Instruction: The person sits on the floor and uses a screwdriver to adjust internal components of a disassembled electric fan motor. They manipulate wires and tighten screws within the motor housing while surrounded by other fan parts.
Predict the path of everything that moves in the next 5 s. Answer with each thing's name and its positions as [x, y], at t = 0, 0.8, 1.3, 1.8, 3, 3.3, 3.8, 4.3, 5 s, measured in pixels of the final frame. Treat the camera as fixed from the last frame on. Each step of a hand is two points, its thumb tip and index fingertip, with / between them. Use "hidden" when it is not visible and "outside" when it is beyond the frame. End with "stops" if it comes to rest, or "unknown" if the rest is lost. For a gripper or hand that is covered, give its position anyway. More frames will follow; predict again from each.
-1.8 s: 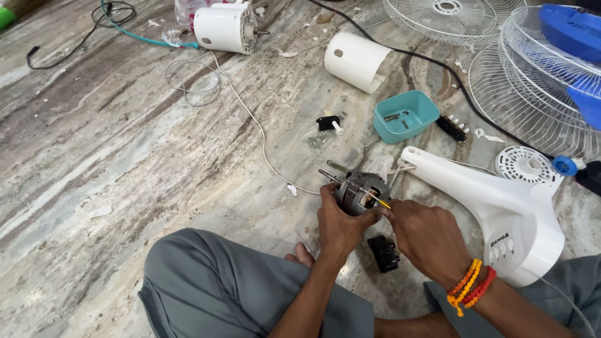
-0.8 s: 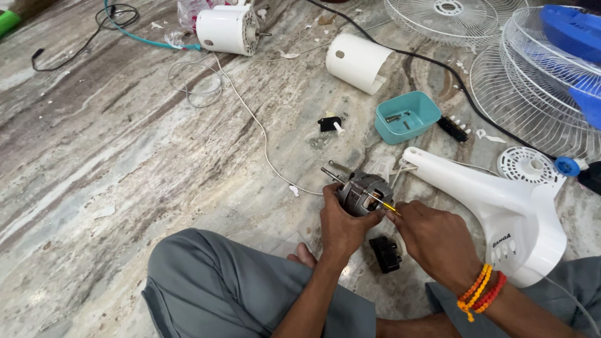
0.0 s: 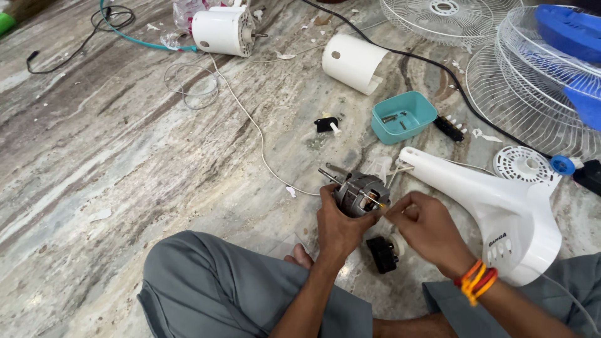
right hand: [390, 216]/[394, 218] [392, 209]/[384, 225] [383, 219]/[397, 221] [395, 209]/[386, 221] [386, 218]/[392, 218] stops

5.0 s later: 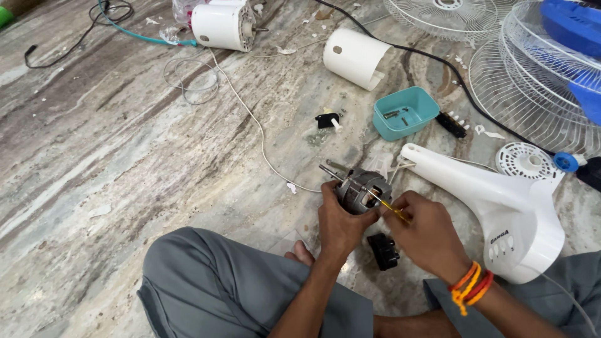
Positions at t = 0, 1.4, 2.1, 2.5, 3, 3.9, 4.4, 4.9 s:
grey metal fan motor: [362, 192] [361, 192] [359, 192] [361, 191] [365, 184] [347, 172] [340, 172] [340, 174]
yellow-handled screwdriver: [392, 208] [385, 204] [395, 208] [422, 208] [429, 207] [404, 198] [406, 210] [406, 210]
left hand: [380, 210]/[340, 183] [381, 208]/[341, 184] [378, 207]/[339, 183] [376, 207]/[338, 181] [376, 205]/[347, 165] [358, 177]/[328, 153] [332, 156]/[327, 160] [333, 161]/[327, 162]
right hand: [385, 212]/[395, 217] [383, 204]/[390, 220] [400, 212]/[403, 223] [427, 217]/[427, 219] [429, 215]/[431, 215] [402, 197]/[415, 200] [411, 149]/[415, 152] [405, 117]/[405, 114]

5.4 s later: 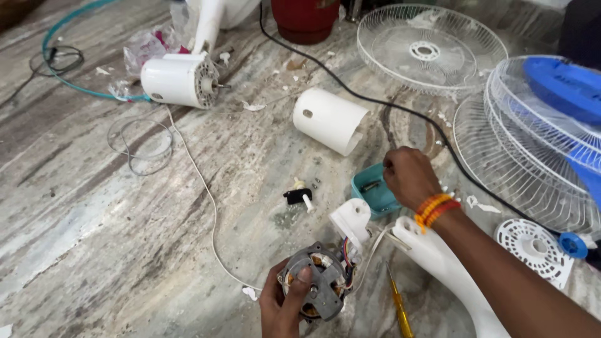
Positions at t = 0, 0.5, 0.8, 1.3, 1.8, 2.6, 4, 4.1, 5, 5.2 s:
grey metal fan motor: [316, 283] [318, 285] [321, 290] [323, 293] [321, 296] [323, 295] stops
left hand: [305, 270]/[301, 260] [307, 274]/[308, 264] [312, 281]/[310, 270] [316, 283]/[310, 269] [315, 285]/[312, 270] [314, 285]/[313, 270] [314, 284]/[313, 269] [315, 283]/[313, 269] [314, 280]/[313, 266] [314, 278]/[313, 267]
right hand: [386, 171]/[387, 166] [345, 248]/[343, 243] [336, 263]/[336, 254] [334, 277]/[336, 269] [329, 280]/[334, 274] [335, 278]/[325, 267] [333, 267]/[330, 251] [339, 275]/[323, 258] [324, 272]/[327, 262] [323, 261]/[335, 256]

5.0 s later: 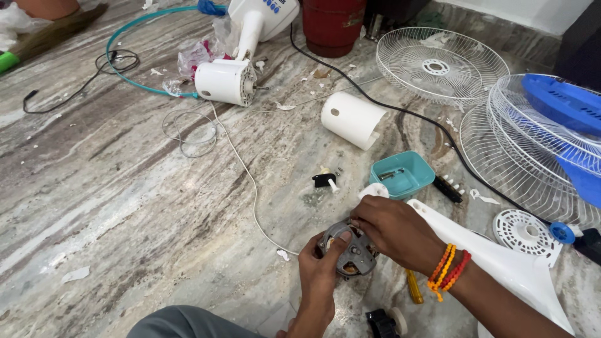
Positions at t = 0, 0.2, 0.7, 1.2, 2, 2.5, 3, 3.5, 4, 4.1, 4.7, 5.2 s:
right hand: [355, 226]/[356, 220] [352, 222]/[361, 220] [359, 224]/[361, 221] [367, 226]/[355, 217] [374, 227]/[358, 214] [363, 226]/[353, 218] [360, 224]/[362, 223] [353, 222]/[362, 221] [360, 223]/[359, 220] [356, 222]/[359, 220] [355, 222]/[361, 220] [357, 214]/[359, 211]

